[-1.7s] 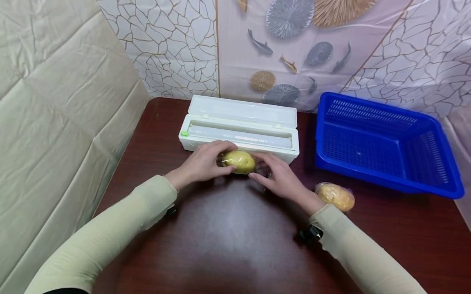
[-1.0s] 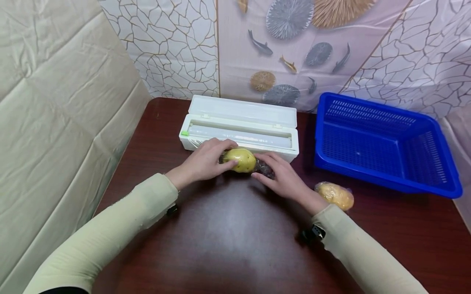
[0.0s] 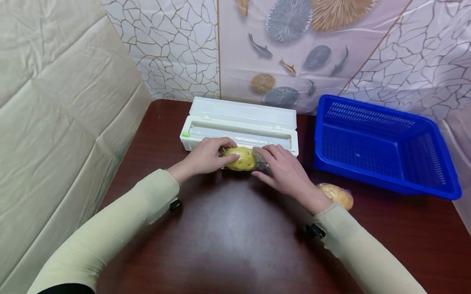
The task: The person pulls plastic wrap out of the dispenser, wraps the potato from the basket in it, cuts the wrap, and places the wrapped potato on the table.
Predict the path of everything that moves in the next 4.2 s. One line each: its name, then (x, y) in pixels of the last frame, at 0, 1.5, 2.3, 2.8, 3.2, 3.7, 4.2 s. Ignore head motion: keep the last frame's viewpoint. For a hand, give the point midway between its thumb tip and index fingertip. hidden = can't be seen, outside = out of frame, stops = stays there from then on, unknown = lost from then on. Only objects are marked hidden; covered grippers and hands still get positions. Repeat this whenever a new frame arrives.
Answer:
yellow potato: (240, 159) (240, 156) (242, 155) (241, 151) (240, 149) stops
sheet of clear plastic wrap: (240, 158) (240, 155) (242, 153) (241, 151) (240, 148) stops
left hand: (242, 153) (239, 157) (239, 152) (239, 150) (240, 149) (240, 145) (235, 139)
right hand: (257, 161) (253, 157) (256, 155) (253, 155) (252, 152) (252, 148) (252, 148)

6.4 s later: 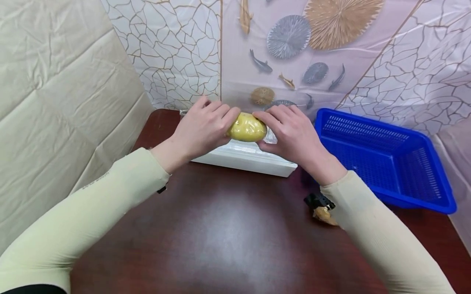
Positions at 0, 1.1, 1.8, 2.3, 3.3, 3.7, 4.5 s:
yellow potato: (247, 127) (236, 190) (236, 187) stops
sheet of clear plastic wrap: (247, 131) (236, 181) (236, 180) (234, 180) stops
left hand: (235, 121) (231, 181) (230, 185) (223, 181) (200, 150) (195, 146) (196, 146)
right hand: (261, 126) (248, 189) (252, 190) (249, 189) (251, 188) (242, 168) (198, 144)

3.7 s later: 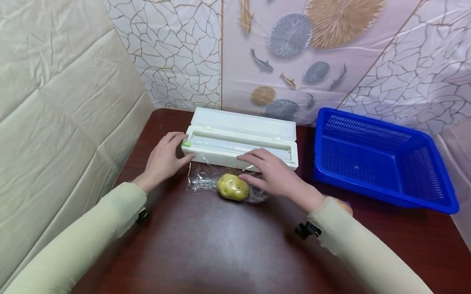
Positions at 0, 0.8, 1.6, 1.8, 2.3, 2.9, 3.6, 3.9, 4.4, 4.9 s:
small green slide cutter: (187, 144) (187, 144) (189, 144) (190, 144) (203, 147) (249, 153) (288, 160) (294, 161) hidden hidden
right hand: (243, 167) (198, 144) (196, 142) (199, 143) (212, 145) (258, 153) (295, 160) (301, 161) (280, 162) (280, 163)

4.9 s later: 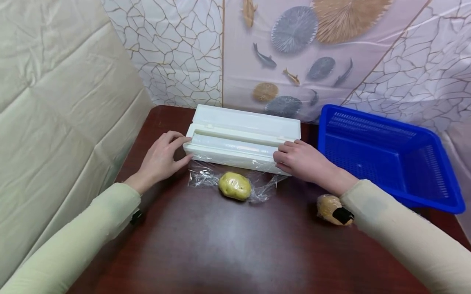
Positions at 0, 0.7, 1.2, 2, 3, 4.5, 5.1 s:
yellow potato: (235, 186) (235, 186) (235, 186) (235, 186) (235, 188) (249, 203) (249, 203)
sheet of clear plastic wrap: (235, 178) (233, 183) (232, 189) (235, 189) (236, 188) (245, 208) (245, 208)
left hand: (196, 148) (195, 167) (190, 181) (202, 185) (235, 184) (249, 202) (250, 206)
right hand: (283, 163) (281, 184) (275, 201) (275, 195) (255, 197) (270, 183) (269, 171)

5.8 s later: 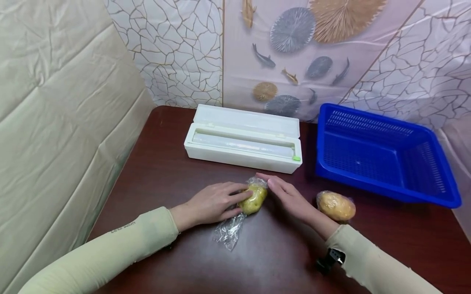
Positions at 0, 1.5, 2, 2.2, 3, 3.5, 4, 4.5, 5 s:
yellow potato: (252, 198) (253, 198) (252, 199) (251, 199) (256, 199) (249, 205) stops
left hand: (252, 202) (252, 199) (251, 199) (251, 198) (254, 201) (248, 201) (254, 209) (253, 212) (251, 211)
right hand: (267, 177) (262, 191) (258, 197) (259, 195) (275, 187) (269, 198) (270, 189) (262, 179) (260, 174)

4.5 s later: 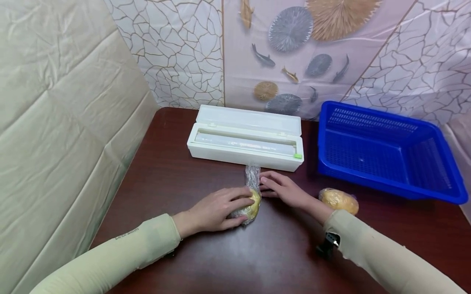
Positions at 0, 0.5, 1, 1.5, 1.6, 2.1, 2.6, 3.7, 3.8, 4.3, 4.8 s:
yellow potato: (249, 206) (247, 203) (249, 201) (247, 202) (247, 202) (248, 201) (245, 201) (244, 196) (245, 195) (266, 197) (286, 199)
sheet of clear plastic wrap: (250, 199) (249, 197) (250, 197) (247, 202) (247, 202) (248, 201) (245, 201) (243, 196) (243, 195) (265, 196) (286, 199)
left hand: (254, 209) (252, 208) (252, 207) (249, 206) (249, 206) (247, 203) (244, 207) (242, 194) (241, 191) (237, 176) (230, 169)
right hand: (264, 178) (261, 172) (260, 174) (255, 193) (255, 195) (255, 198) (250, 199) (247, 195) (248, 195) (270, 193) (287, 194)

